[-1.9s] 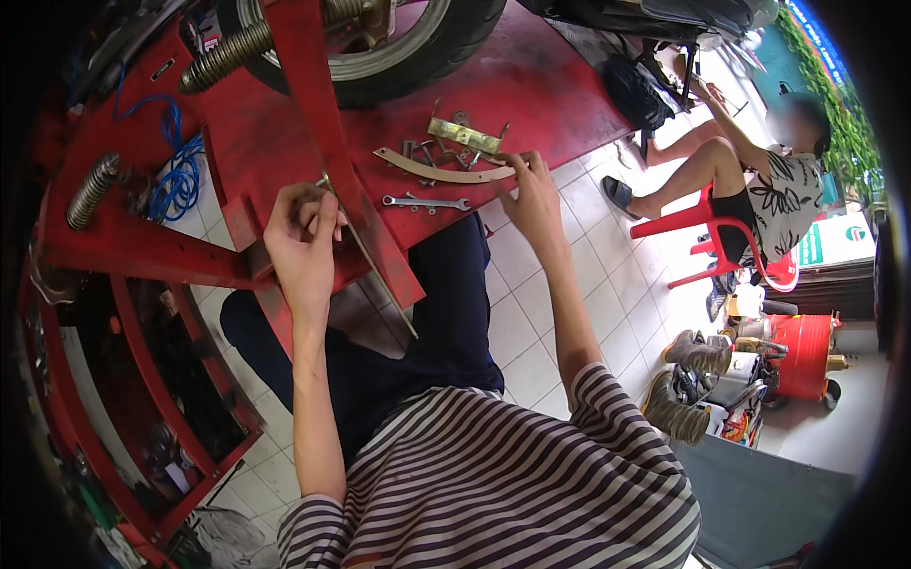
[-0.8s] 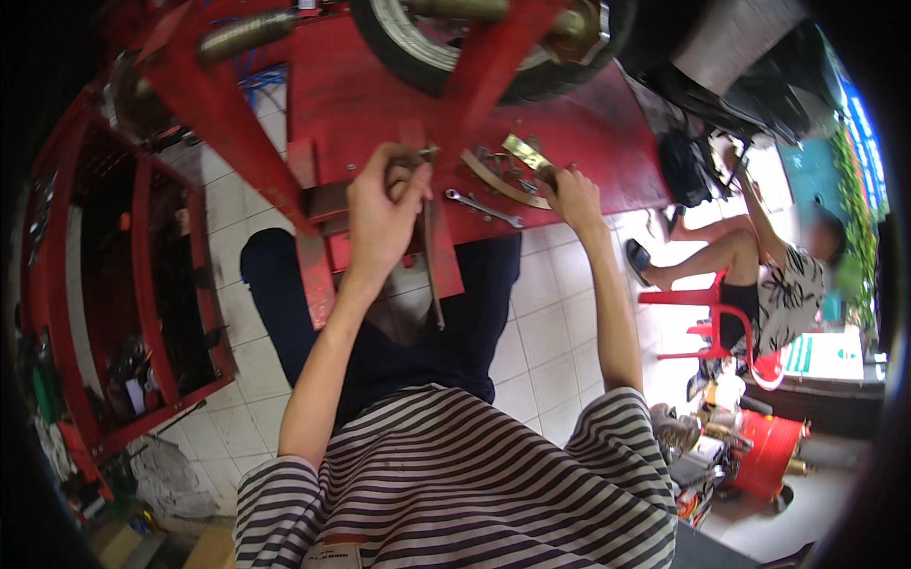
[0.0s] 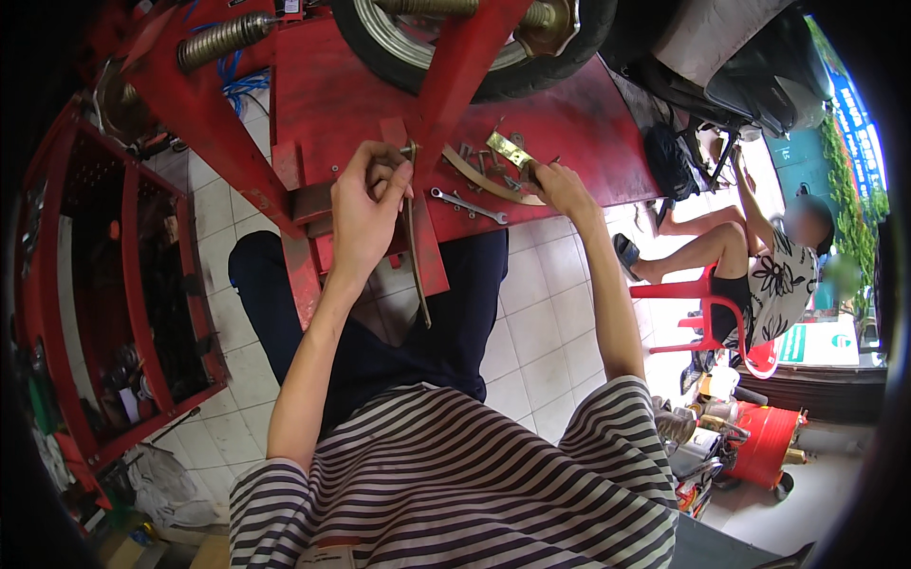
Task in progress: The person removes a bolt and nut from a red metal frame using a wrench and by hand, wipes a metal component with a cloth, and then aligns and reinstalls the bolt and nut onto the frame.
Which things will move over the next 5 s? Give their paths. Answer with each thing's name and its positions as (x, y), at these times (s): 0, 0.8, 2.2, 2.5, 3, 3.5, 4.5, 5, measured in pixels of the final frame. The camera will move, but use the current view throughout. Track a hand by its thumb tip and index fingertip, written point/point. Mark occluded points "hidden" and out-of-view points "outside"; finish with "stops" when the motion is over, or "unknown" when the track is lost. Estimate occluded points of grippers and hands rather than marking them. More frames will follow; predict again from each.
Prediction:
small metal washer: hidden (535, 179) (409, 160) (411, 152) stops
left hand: (409, 165)/(403, 161) (414, 164)/(403, 158) (398, 145)/(408, 154) (399, 148)/(404, 153) (409, 154)/(403, 153) (403, 171)/(394, 145) (368, 275)/(357, 268) (413, 264)/(418, 255)
right hand: (527, 183)/(533, 173) (536, 181)/(545, 178) (417, 177)/(451, 152) (418, 175)/(458, 149) (416, 179)/(454, 149) (498, 214)/(514, 204) (477, 217)/(488, 212) (463, 234)/(468, 223)

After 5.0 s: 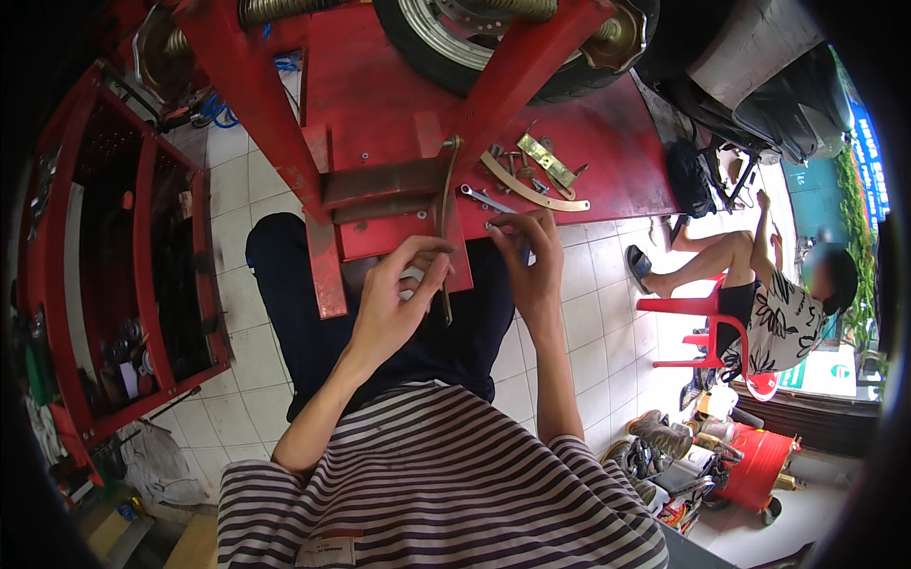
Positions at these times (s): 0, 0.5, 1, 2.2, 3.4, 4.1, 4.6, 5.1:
small steel hex nut: (490, 226) (457, 242) (430, 148) (444, 142) (447, 144) (444, 145) stops
left hand: (442, 259)/(447, 250) (449, 242)/(457, 244) (431, 156)/(426, 146) (435, 152)/(434, 140) (440, 142)/(432, 138) (434, 150)/(428, 140) (433, 148)/(423, 141) (434, 146)/(428, 133)
right hand: (491, 233)/(497, 222) (464, 251)/(475, 226) (503, 242)/(518, 225) (520, 244)/(533, 231) (517, 246)/(534, 232) (505, 248)/(516, 234) (485, 195)/(522, 159) (475, 188)/(506, 150)

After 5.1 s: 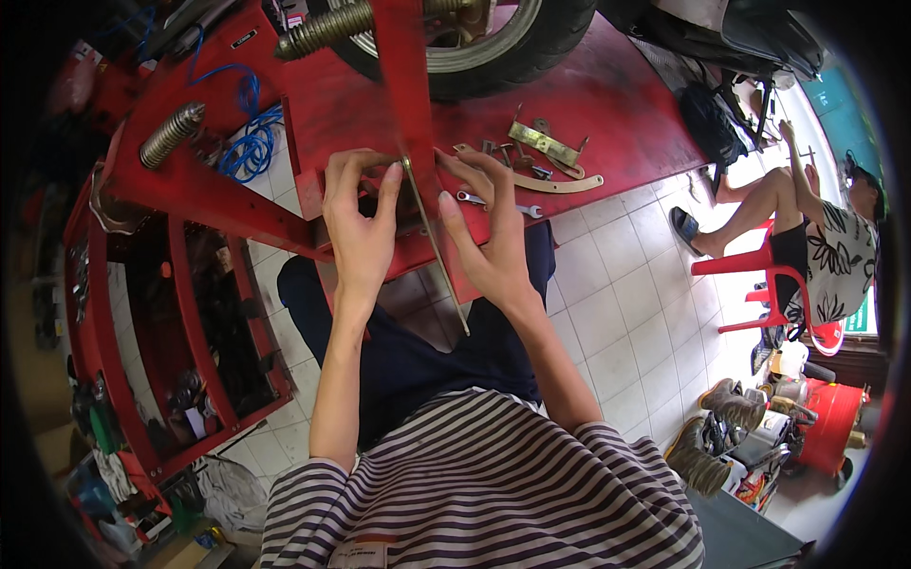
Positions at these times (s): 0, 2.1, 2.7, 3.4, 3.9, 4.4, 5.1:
silver combination wrench: hidden (429, 245) (416, 227) (416, 226) (418, 229) stops
left hand: (398, 170)/(388, 159) (413, 235)/(441, 247) (393, 195)/(432, 229) (402, 193)/(422, 235) (404, 190)/(411, 210) (412, 184)/(419, 218) (420, 191)/(421, 210)
right hand: (441, 203)/(465, 153) (441, 305)/(460, 276) (409, 294)/(396, 270) (388, 294)/(377, 268) (391, 294)/(367, 273) (403, 285)/(391, 264) (420, 297)/(415, 276)

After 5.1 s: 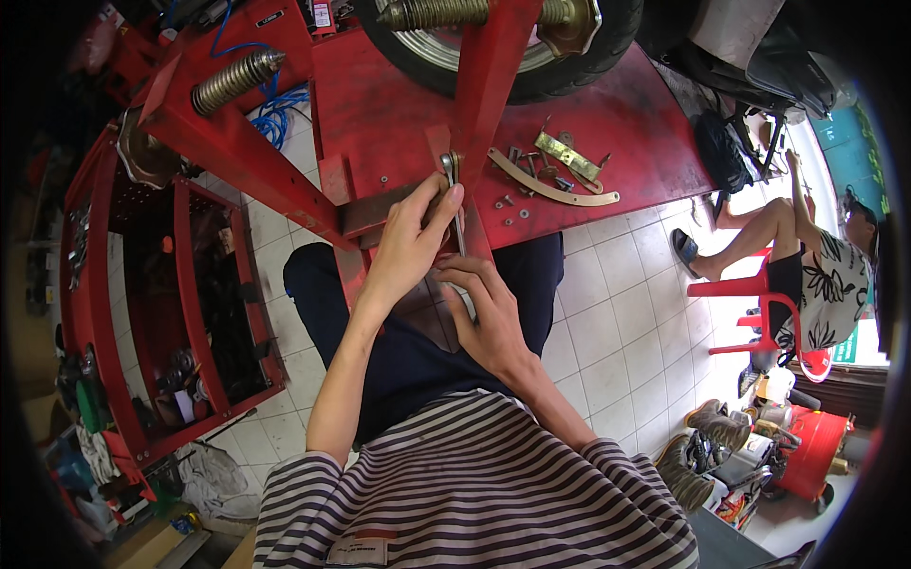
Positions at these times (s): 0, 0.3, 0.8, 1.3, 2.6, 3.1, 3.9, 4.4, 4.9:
silver combination wrench: (457, 225) (444, 221) (449, 211) (455, 226) (457, 241) (463, 270) (480, 251) (464, 209) (459, 205)
left hand: (459, 188)/(454, 208) (452, 188)/(443, 194) (449, 185)/(439, 184) (452, 189)/(451, 210) (411, 160)/(417, 183) (443, 157)/(437, 158) (439, 214)/(451, 247) (436, 172)/(460, 210) (442, 167)/(457, 206)
right hand: (444, 294)/(443, 272) (449, 290)/(450, 269) (453, 298)/(456, 281) (463, 284)/(476, 258) (464, 260)/(484, 253) (477, 280)/(495, 273) (486, 267)/(514, 262) (467, 223)/(484, 222) (451, 225)/(465, 229)

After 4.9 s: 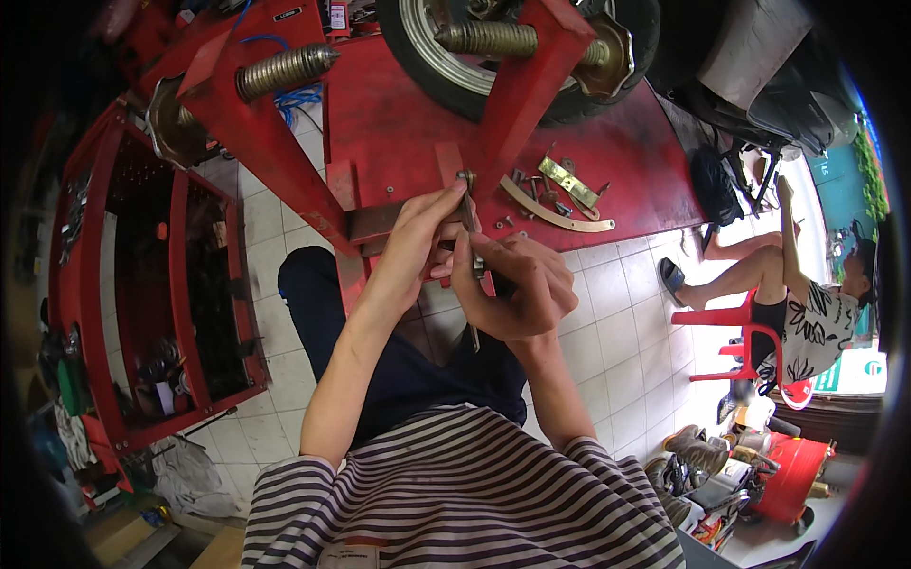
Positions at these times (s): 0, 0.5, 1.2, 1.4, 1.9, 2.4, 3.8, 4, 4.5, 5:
silver combination wrench: (471, 223) (466, 241) (456, 229) (465, 233) (456, 233) (455, 237) (460, 224) (459, 228) (469, 214) (466, 246)
left hand: (456, 184)/(466, 223) (464, 195)/(461, 233) (458, 205)/(454, 216) (466, 205)/(462, 224) (463, 204)/(459, 223) (456, 202)/(463, 224) (451, 179)/(460, 225) (451, 175)/(457, 223) (455, 165)/(461, 216) (465, 187)/(464, 223)
right hand: (464, 242)/(480, 247) (450, 295)/(466, 297) (445, 287)/(453, 274) (451, 288)/(455, 276) (452, 298)/(440, 279) (440, 301)/(444, 278) (439, 274)/(442, 238) (441, 276)/(445, 237) (446, 246)/(455, 202) (439, 314)/(447, 282)

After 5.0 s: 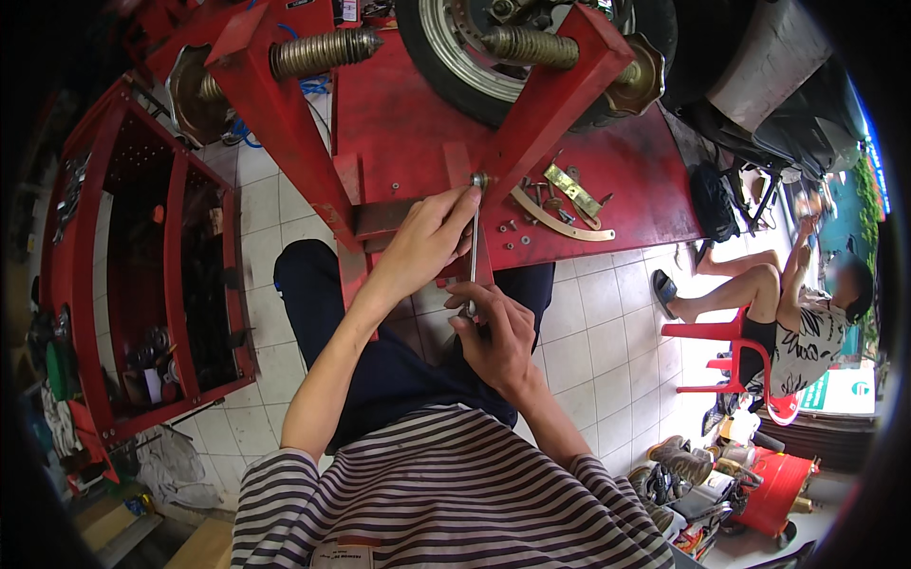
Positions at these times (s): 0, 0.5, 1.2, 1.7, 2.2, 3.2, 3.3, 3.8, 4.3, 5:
silver combination wrench: (474, 248) (470, 242) (473, 237) (470, 232) (453, 237) (487, 222) (501, 213) (505, 165) (500, 150) (487, 151)
left hand: (477, 188)/(473, 225) (472, 198)/(470, 200) (469, 199)/(457, 205) (468, 204)/(457, 207) (459, 210)/(451, 214) (465, 171)/(465, 216) (470, 173)/(467, 217) (475, 165)/(460, 211) (470, 179)/(469, 163) (469, 174)/(467, 165)
right hand: (443, 314)/(454, 283) (458, 292)/(452, 277) (447, 281)/(446, 270) (451, 290)/(446, 272) (443, 297)/(444, 272) (474, 253)/(488, 225) (491, 226)/(506, 202) (497, 156)/(523, 167) (485, 138)/(510, 143) (475, 110)/(487, 110)

